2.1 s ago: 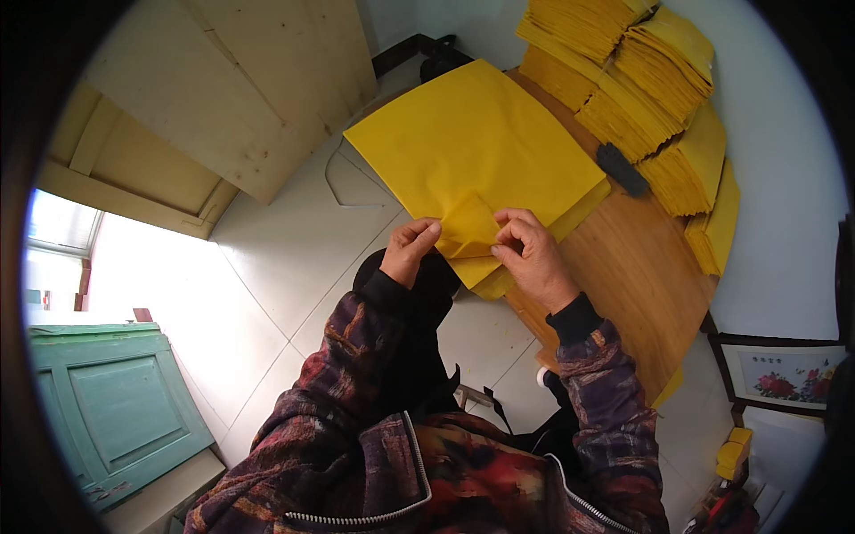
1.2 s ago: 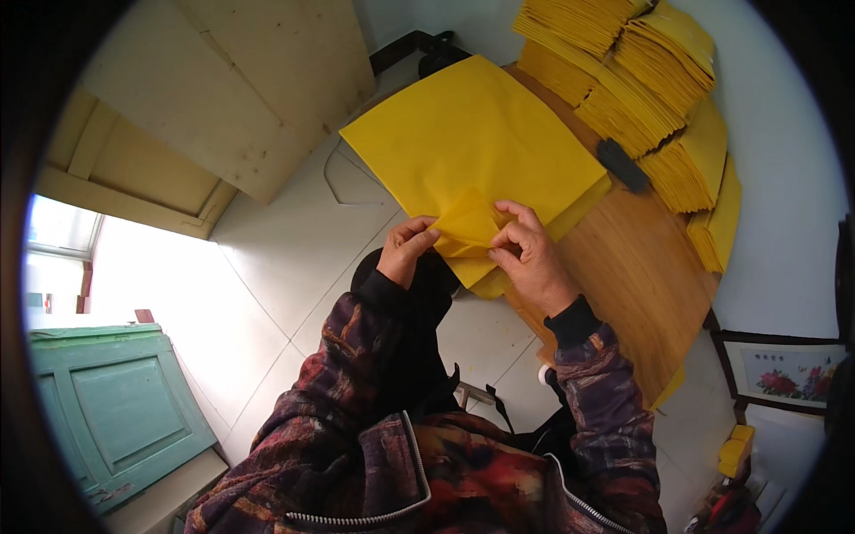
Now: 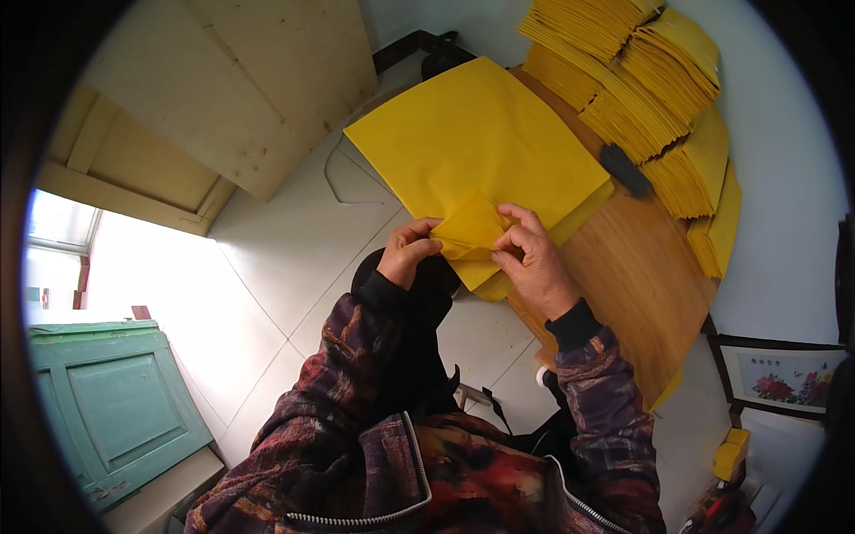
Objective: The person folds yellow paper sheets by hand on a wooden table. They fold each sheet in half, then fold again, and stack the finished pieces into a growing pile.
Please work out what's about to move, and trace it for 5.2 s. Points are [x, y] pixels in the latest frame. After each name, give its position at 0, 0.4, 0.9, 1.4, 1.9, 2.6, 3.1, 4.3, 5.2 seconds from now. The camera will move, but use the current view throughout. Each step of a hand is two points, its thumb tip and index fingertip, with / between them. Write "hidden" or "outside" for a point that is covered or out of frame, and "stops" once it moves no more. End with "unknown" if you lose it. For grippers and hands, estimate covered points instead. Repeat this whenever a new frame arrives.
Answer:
right hand: [497, 257]/[505, 251] [497, 260]/[504, 240] [494, 259]/[503, 255] [494, 255]/[506, 251] [490, 254]/[507, 253] [494, 263]/[500, 235] [496, 246]/[499, 244] [500, 260]/[502, 254] [500, 245]/[508, 238]

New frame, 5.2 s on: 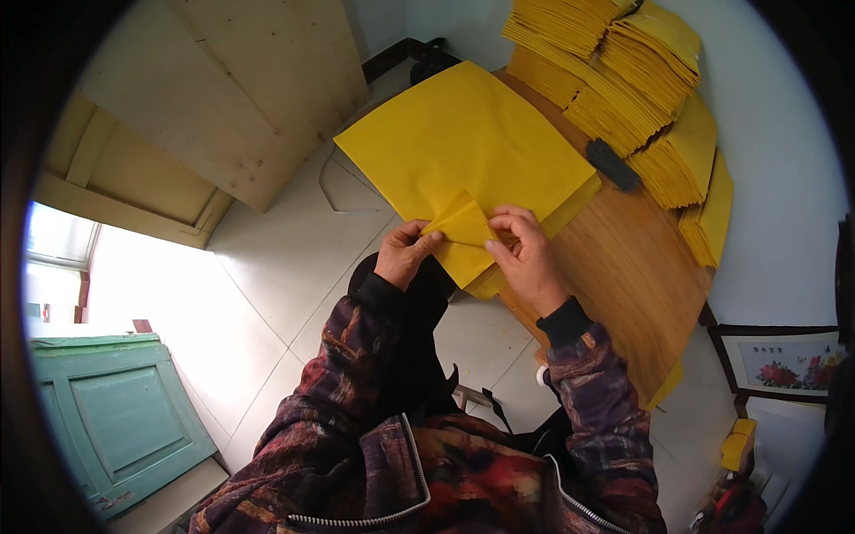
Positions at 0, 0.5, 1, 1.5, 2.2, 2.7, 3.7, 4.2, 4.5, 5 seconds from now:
right hand: [489, 243]/[497, 236] [490, 265]/[490, 256] [614, 187]/[621, 175] [615, 179]/[620, 178] [490, 271]/[487, 267] [488, 263]/[493, 260] [493, 274]/[486, 262] [488, 264]/[488, 258] [488, 263]/[492, 258] [489, 270]/[492, 252]

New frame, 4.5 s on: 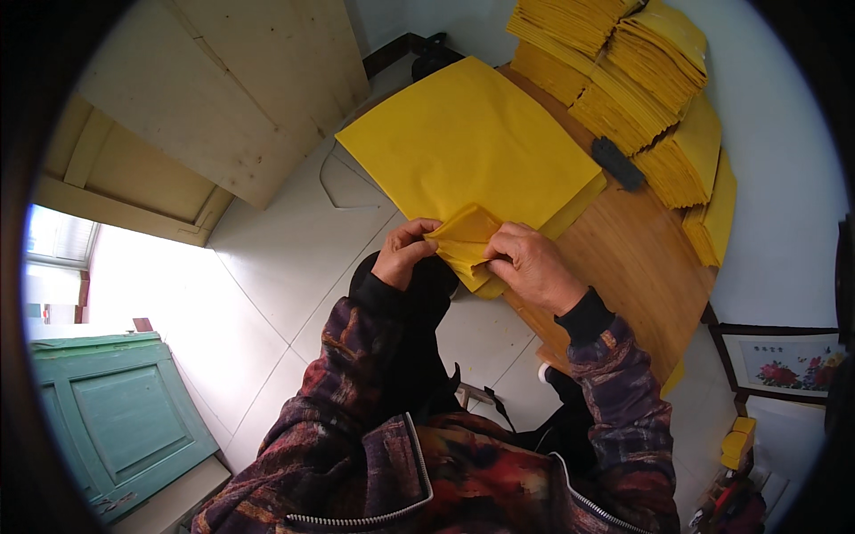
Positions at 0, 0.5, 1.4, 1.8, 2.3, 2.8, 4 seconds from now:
right hand: [493, 262]/[497, 257] [494, 269]/[497, 252] [491, 261]/[492, 253] [490, 258]/[495, 254] [493, 256]/[497, 252] [490, 260]/[490, 235] [491, 258]/[495, 243]

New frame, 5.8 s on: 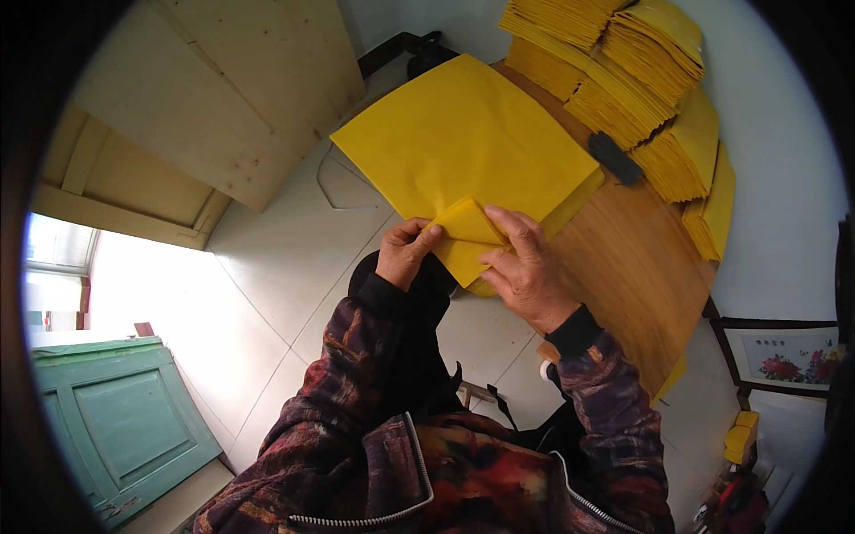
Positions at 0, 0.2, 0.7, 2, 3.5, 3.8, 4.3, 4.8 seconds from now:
right hand: [493, 267]/[494, 255] [561, 230]/[570, 213] [607, 187]/[619, 174] [498, 258]/[503, 255] [493, 267]/[488, 261] [492, 264]/[492, 260] [488, 261]/[496, 256] [487, 247]/[498, 249]

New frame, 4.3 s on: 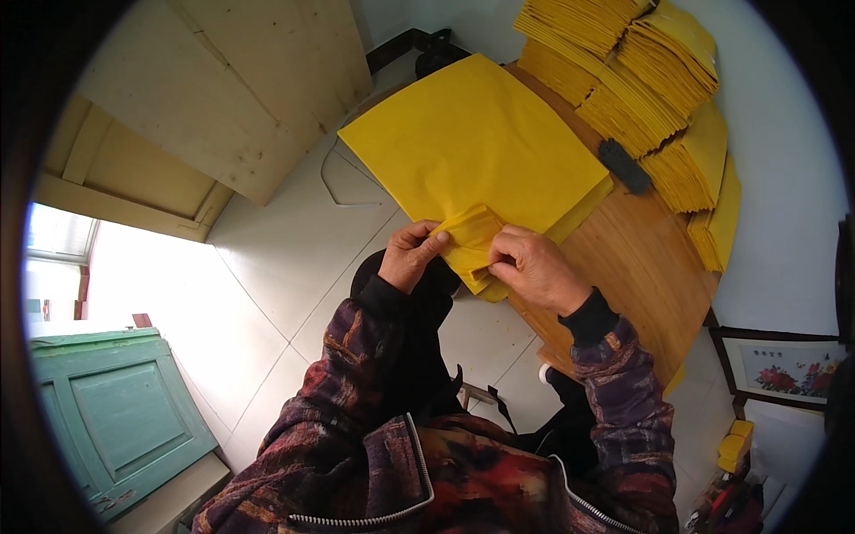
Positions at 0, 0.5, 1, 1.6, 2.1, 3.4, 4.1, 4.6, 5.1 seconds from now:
right hand: [495, 266]/[503, 261] [495, 252]/[505, 253] [513, 237]/[518, 238] [614, 198]/[631, 181] [543, 257]/[542, 250] [489, 280]/[490, 269] [488, 265]/[500, 260] [490, 243]/[501, 245] [487, 247]/[490, 230]

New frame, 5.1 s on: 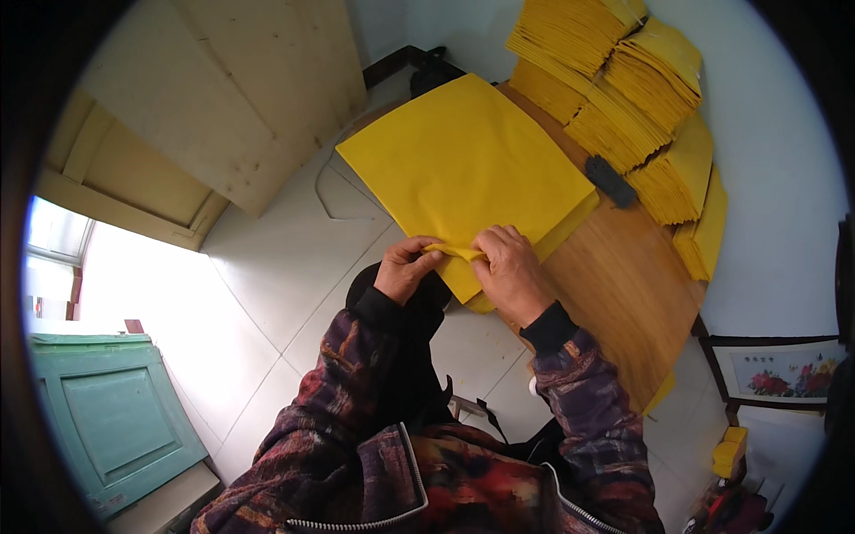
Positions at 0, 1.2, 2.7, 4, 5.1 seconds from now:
bunch of yellow paper sheets: [465, 170] [588, 304] [597, 305] [594, 311] [594, 311]
left hand: [440, 256]/[444, 244] [436, 258]/[430, 218] [531, 345]/[546, 342] [474, 391]/[481, 379] [391, 342]/[372, 322]
right hand: [477, 260]/[480, 244] [609, 403]/[614, 396] [585, 404]/[591, 392] [540, 482]/[547, 487] [436, 396]/[426, 369]

